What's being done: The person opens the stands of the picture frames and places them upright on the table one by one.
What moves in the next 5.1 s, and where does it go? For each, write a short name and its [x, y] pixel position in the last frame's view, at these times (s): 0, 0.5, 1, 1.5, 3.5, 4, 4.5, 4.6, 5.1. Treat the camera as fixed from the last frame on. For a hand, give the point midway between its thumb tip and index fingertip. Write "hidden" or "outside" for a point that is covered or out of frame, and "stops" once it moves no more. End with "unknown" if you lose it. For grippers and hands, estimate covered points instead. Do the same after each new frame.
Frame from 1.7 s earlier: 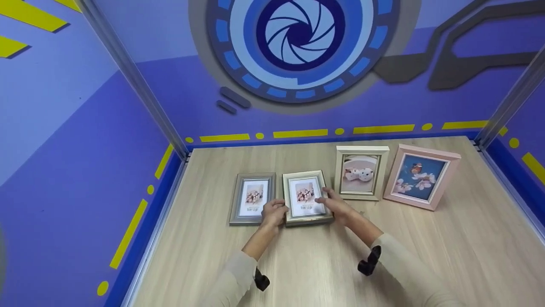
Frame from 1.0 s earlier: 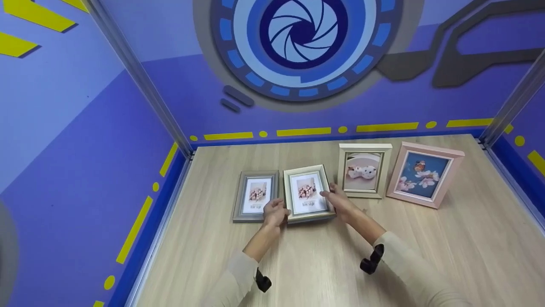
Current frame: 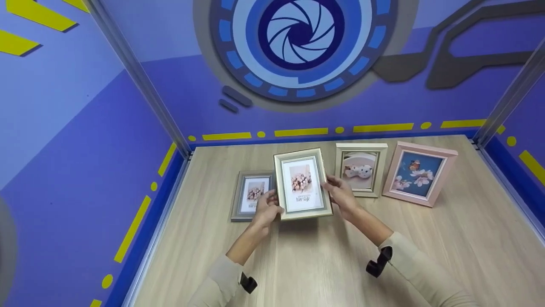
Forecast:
shiny gold picture frame: [301, 184] [315, 180] [330, 178] [337, 182] [350, 192] [352, 192] [352, 193] [352, 193] [340, 198]
left hand: [282, 204] [295, 199] [315, 195] [332, 199] [337, 213] [333, 208] stops
right hand: [326, 183] [340, 181] [348, 179] [344, 185] unknown

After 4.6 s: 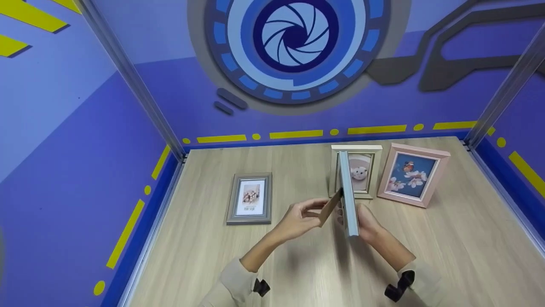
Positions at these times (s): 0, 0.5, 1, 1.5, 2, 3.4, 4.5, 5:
shiny gold picture frame: [347, 194] [336, 200] [325, 205] [314, 204] [305, 200] [300, 176] stops
left hand: [328, 213] [329, 210] [312, 215] [297, 215] [287, 207] [285, 191] [288, 194] [283, 195]
right hand: [346, 207] [343, 203] [342, 203] [336, 199] [331, 198] [325, 175] [325, 186] [320, 211]

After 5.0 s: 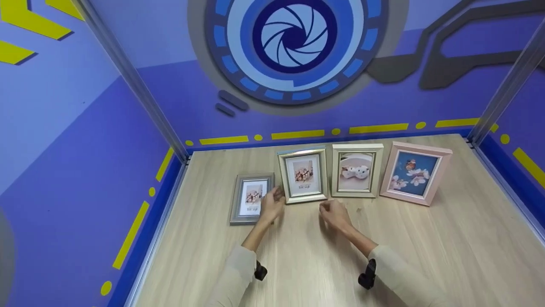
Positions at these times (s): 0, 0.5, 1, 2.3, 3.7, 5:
silver-gray picture frame: [253, 199] [254, 198] [253, 198] [253, 206] [266, 187] [314, 187]
left hand: [285, 195] [248, 203] [237, 210] [239, 224] [254, 213] [302, 209]
right hand: [322, 210] [290, 219] [281, 217] [276, 213] [293, 184] [339, 187]

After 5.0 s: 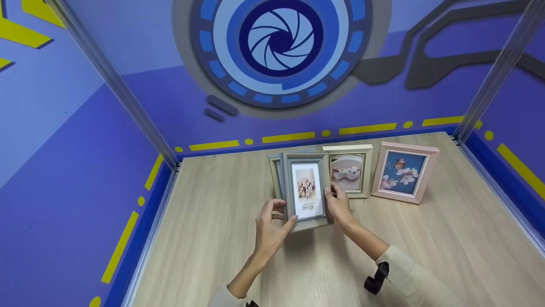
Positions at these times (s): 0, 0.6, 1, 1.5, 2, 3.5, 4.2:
silver-gray picture frame: [306, 190] [319, 194] [333, 203] [336, 206] [337, 208] [322, 212] [306, 212]
left hand: [294, 213] [316, 215] [332, 229] [333, 232] [321, 230] [309, 226] [291, 235]
right hand: [330, 189] [331, 195] [327, 198] [328, 200] [330, 201] [337, 202] [329, 202]

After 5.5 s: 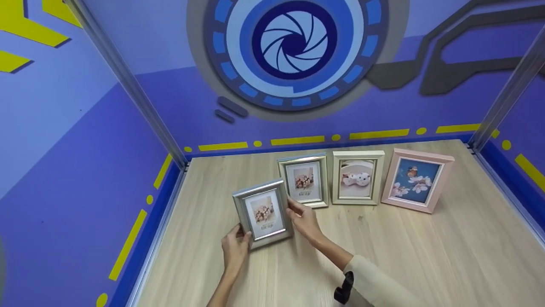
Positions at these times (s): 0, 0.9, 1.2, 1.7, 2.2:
silver-gray picture frame: [264, 214] [253, 192] stops
left hand: [249, 231] [243, 209] stops
right hand: [290, 206] [274, 189] [273, 192] [275, 194] [276, 197]

